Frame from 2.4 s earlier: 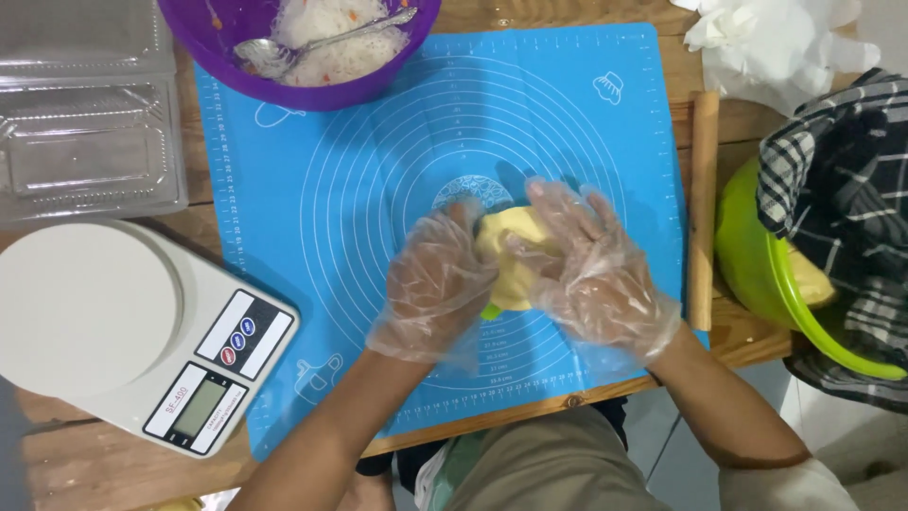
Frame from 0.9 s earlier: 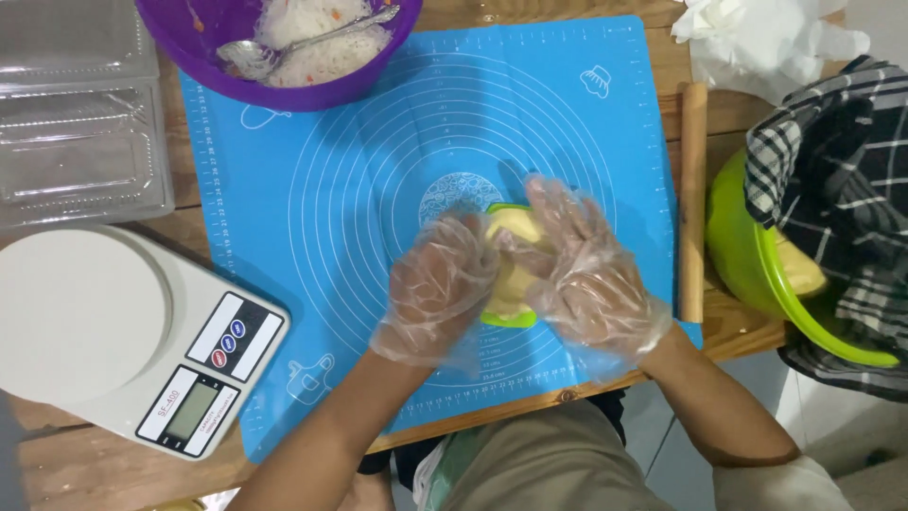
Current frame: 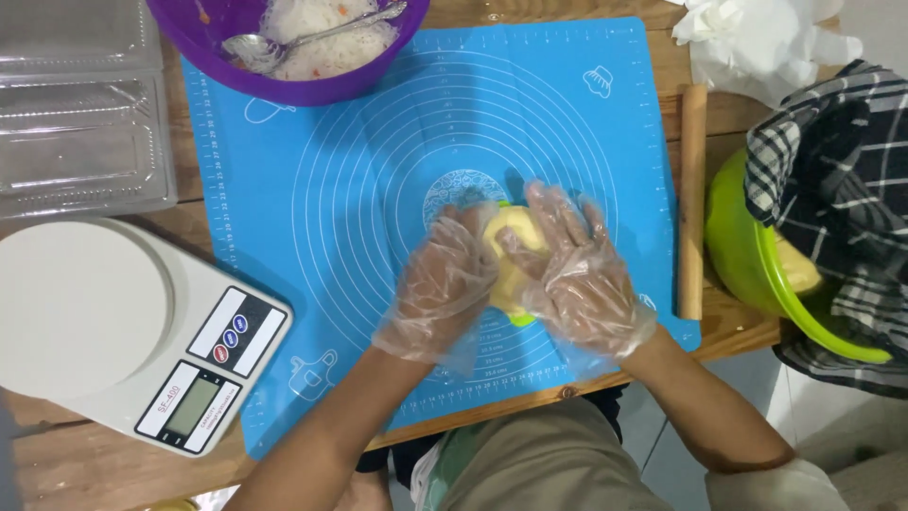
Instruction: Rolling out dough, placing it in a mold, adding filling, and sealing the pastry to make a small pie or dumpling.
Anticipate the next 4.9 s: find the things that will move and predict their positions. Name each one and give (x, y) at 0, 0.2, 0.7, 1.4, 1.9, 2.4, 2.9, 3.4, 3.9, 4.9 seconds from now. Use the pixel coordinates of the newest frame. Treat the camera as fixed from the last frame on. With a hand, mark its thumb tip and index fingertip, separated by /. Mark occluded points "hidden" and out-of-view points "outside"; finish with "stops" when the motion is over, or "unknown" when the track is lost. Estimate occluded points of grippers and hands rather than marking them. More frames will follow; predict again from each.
green plastic dumpling mold: (515, 264) (513, 262) (504, 271) (501, 264) (507, 263) (508, 258) (501, 255) (498, 255) (503, 244) (505, 251)
left hand: (497, 232)/(463, 221) (488, 231)/(453, 203) (487, 240)/(433, 211) (491, 230)/(448, 201) (497, 237)/(462, 205) (484, 239)/(451, 212) (481, 231)/(452, 223) (467, 232)/(447, 220) (460, 242)/(440, 263) (486, 247)/(460, 262)
right hand: (519, 298)/(511, 214) (539, 270)/(517, 222) (538, 283)/(511, 245) (524, 287)/(509, 227) (526, 286)/(512, 228) (527, 293)/(500, 241) (516, 288)/(497, 219) (503, 287)/(482, 230) (533, 248)/(523, 229) (512, 263)/(499, 230)

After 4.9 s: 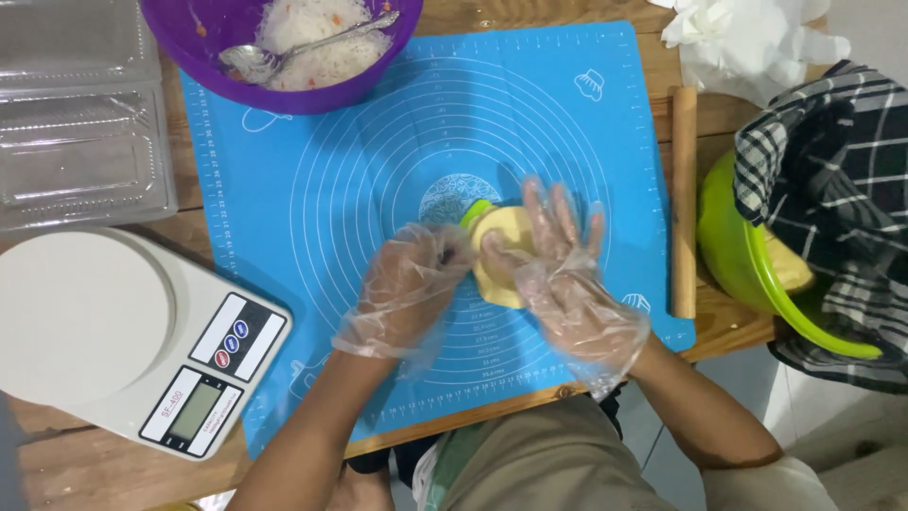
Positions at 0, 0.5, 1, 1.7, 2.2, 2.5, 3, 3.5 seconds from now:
round yellow dough sheet: (506, 255) (506, 258) (504, 259) (509, 267) (500, 273) (489, 266) (496, 255) (501, 258)
green plastic dumpling mold: (501, 250) (500, 256) (497, 270) (503, 273) (497, 274) (491, 266) (496, 255) (503, 257)
left hand: (482, 246)/(457, 261) (485, 254)/(462, 266) (489, 253)/(467, 264) (487, 241)/(461, 253) (480, 250)/(447, 253) (476, 254)/(450, 260) (475, 248)/(448, 245) (484, 250)/(450, 258)
right hand: (507, 262)/(494, 230) (495, 279)/(491, 248) (500, 291)/(482, 245) (510, 288)/(500, 238) (501, 299)/(513, 231) (480, 305)/(487, 268) (475, 301)/(493, 225) (480, 303)/(480, 245)

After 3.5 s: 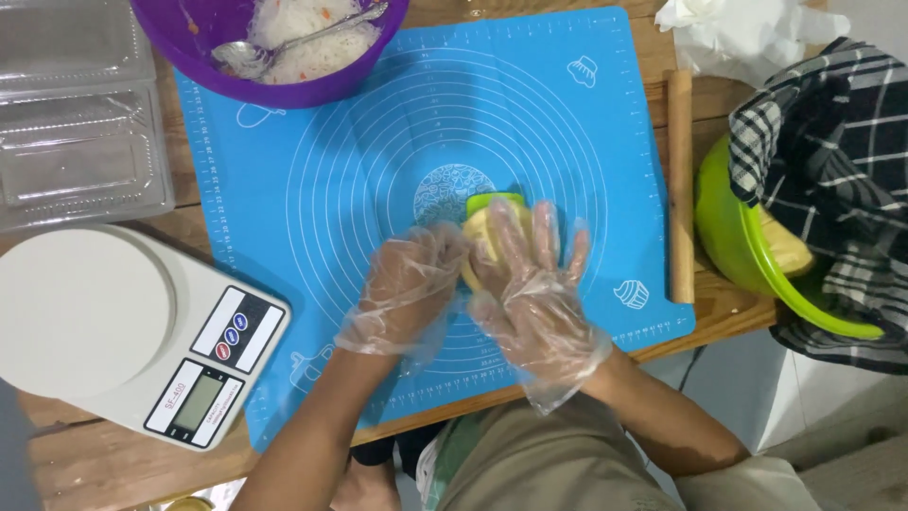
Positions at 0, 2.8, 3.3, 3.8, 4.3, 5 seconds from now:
round yellow dough sheet: (494, 247) (518, 236) (523, 231) (526, 237) (522, 233) (520, 244)
green plastic dumpling mold: (495, 246) (516, 237) (523, 234) (524, 243) (516, 239) (520, 247)
left hand: (478, 239)/(444, 249) (422, 218)/(487, 181) (465, 229)/(500, 208) (489, 279)/(497, 193) (533, 304)/(558, 254) (472, 207)/(464, 180)
right hand: (472, 291)/(472, 234) (520, 267)/(523, 214) (519, 254)/(540, 188) (533, 229)/(550, 159) (550, 219)/(572, 141) (524, 214)/(530, 156)

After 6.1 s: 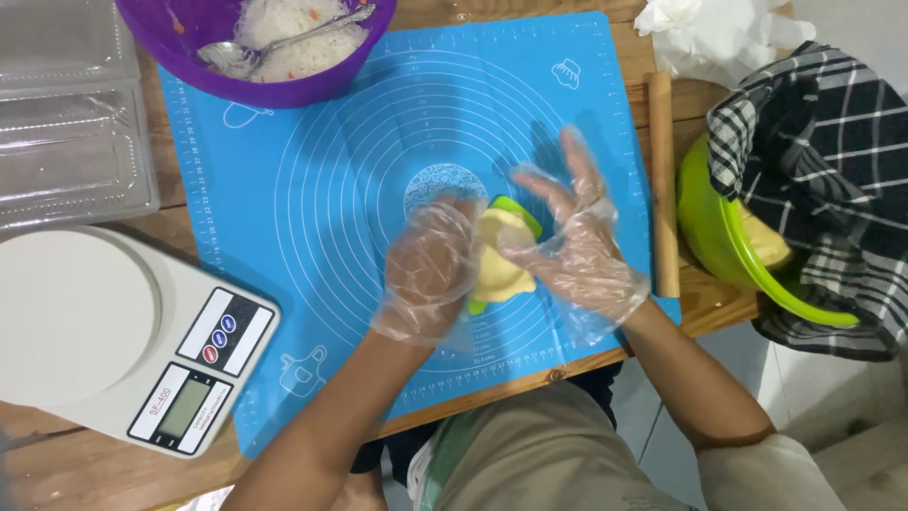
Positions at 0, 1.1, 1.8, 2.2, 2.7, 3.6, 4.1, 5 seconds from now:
round yellow dough sheet: (499, 257) (501, 270) (497, 269) (488, 253) (483, 245) (462, 247) (460, 242) (456, 227)
green plastic dumpling mold: (499, 255) (501, 277) (500, 273) (492, 261) (483, 245) (460, 249) (459, 245) (456, 230)
left hand: (420, 226)/(429, 214) (429, 209)/(434, 207) (406, 216)/(411, 210) (412, 197)/(410, 187) (459, 207)/(440, 178) (447, 221)/(420, 215) (434, 203)/(416, 206) (445, 223)/(434, 171)
right hand: (498, 230)/(513, 169) (498, 233)/(521, 179) (505, 232)/(515, 173) (480, 212)/(488, 169) (495, 208)/(509, 144) (480, 322)/(470, 260) (480, 303)/(470, 249) (488, 277)/(472, 237)

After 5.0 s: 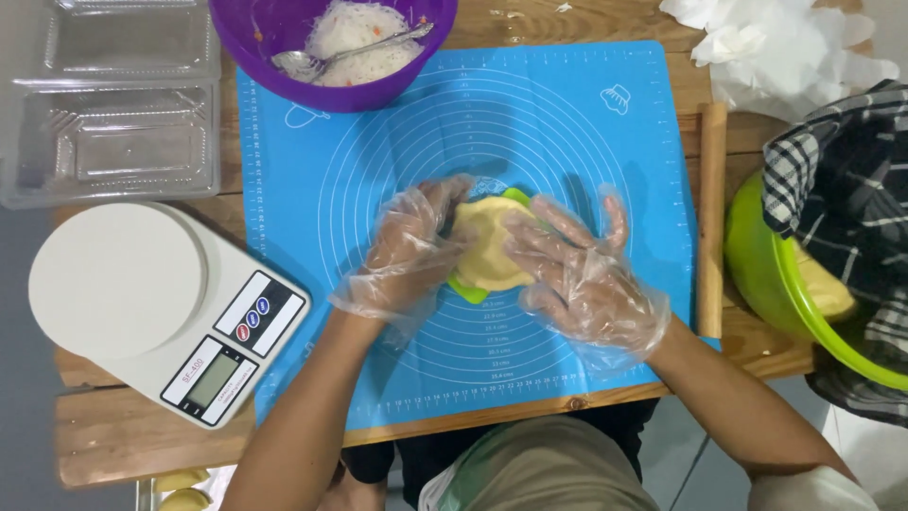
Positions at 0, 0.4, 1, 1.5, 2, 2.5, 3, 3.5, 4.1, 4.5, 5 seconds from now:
round yellow dough sheet: (491, 243) (495, 242) (503, 245) (507, 242) (510, 257) (484, 255) stops
green plastic dumpling mold: (491, 246) (497, 244) (503, 245) (513, 240) (512, 252) (477, 262) stops
purple bowl of noodle filling: (333, 28) (333, 28) (333, 28) (333, 28) (333, 28) (333, 28) (337, 57) (425, 88) (422, 89) (410, 95) (411, 91)
metal spoon: (350, 53) (350, 53) (350, 53) (350, 53) (350, 53) (350, 53) (350, 53) (388, 140) (390, 160) (407, 119) (409, 124)
left hand: (480, 237)/(476, 186) (477, 229)/(474, 176) (505, 212)/(479, 180) (528, 321)/(526, 248) (518, 253)/(497, 202) (387, 159)/(402, 188) (294, 153)/(231, 131) (368, 191)/(307, 127) (370, 171)/(310, 132) (361, 182)/(299, 131) (367, 186)/(303, 140)
right hand: (518, 296)/(506, 254) (567, 264)/(525, 231) (574, 275)/(544, 212) (532, 281)/(520, 228) (533, 298)/(514, 242) (445, 70)/(442, 73) (420, 71)/(423, 94) (569, 96)/(537, 92) (523, 82)/(519, 80) (478, 185)/(467, 162) (428, 144)/(478, 172)

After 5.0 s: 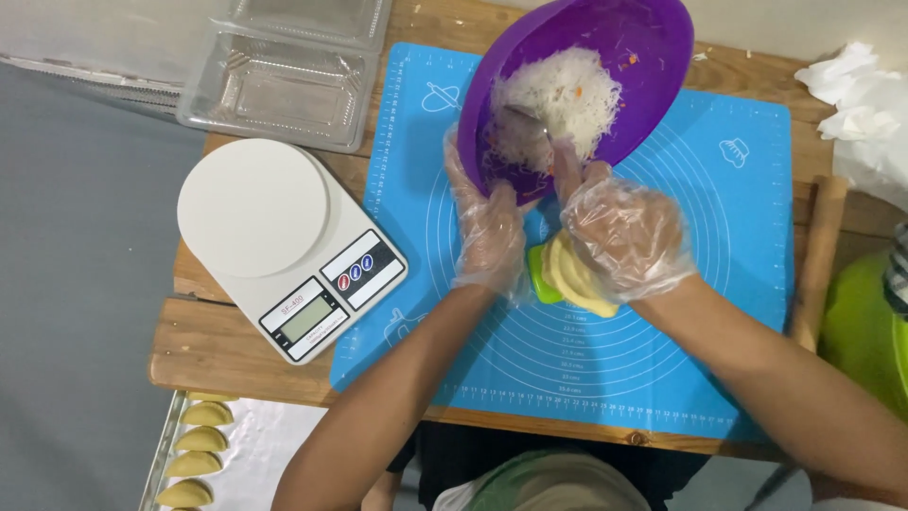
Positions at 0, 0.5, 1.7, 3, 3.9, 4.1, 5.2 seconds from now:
metal spoon: (543, 131) (549, 136) (545, 179) (549, 168) (563, 141) (579, 131) (665, 263)
left hand: (512, 173)/(450, 123) (507, 172)/(451, 120) (522, 165)/(457, 113) (522, 179)/(458, 119) (517, 185)/(450, 111) (520, 184)/(448, 107) (530, 181)/(445, 132)
right hand: (554, 153)/(593, 189) (559, 180)/(590, 203) (568, 194)/(542, 183) (550, 172)/(616, 194) (595, 155)/(594, 142) (626, 148)/(607, 133) (717, 273)/(699, 267)

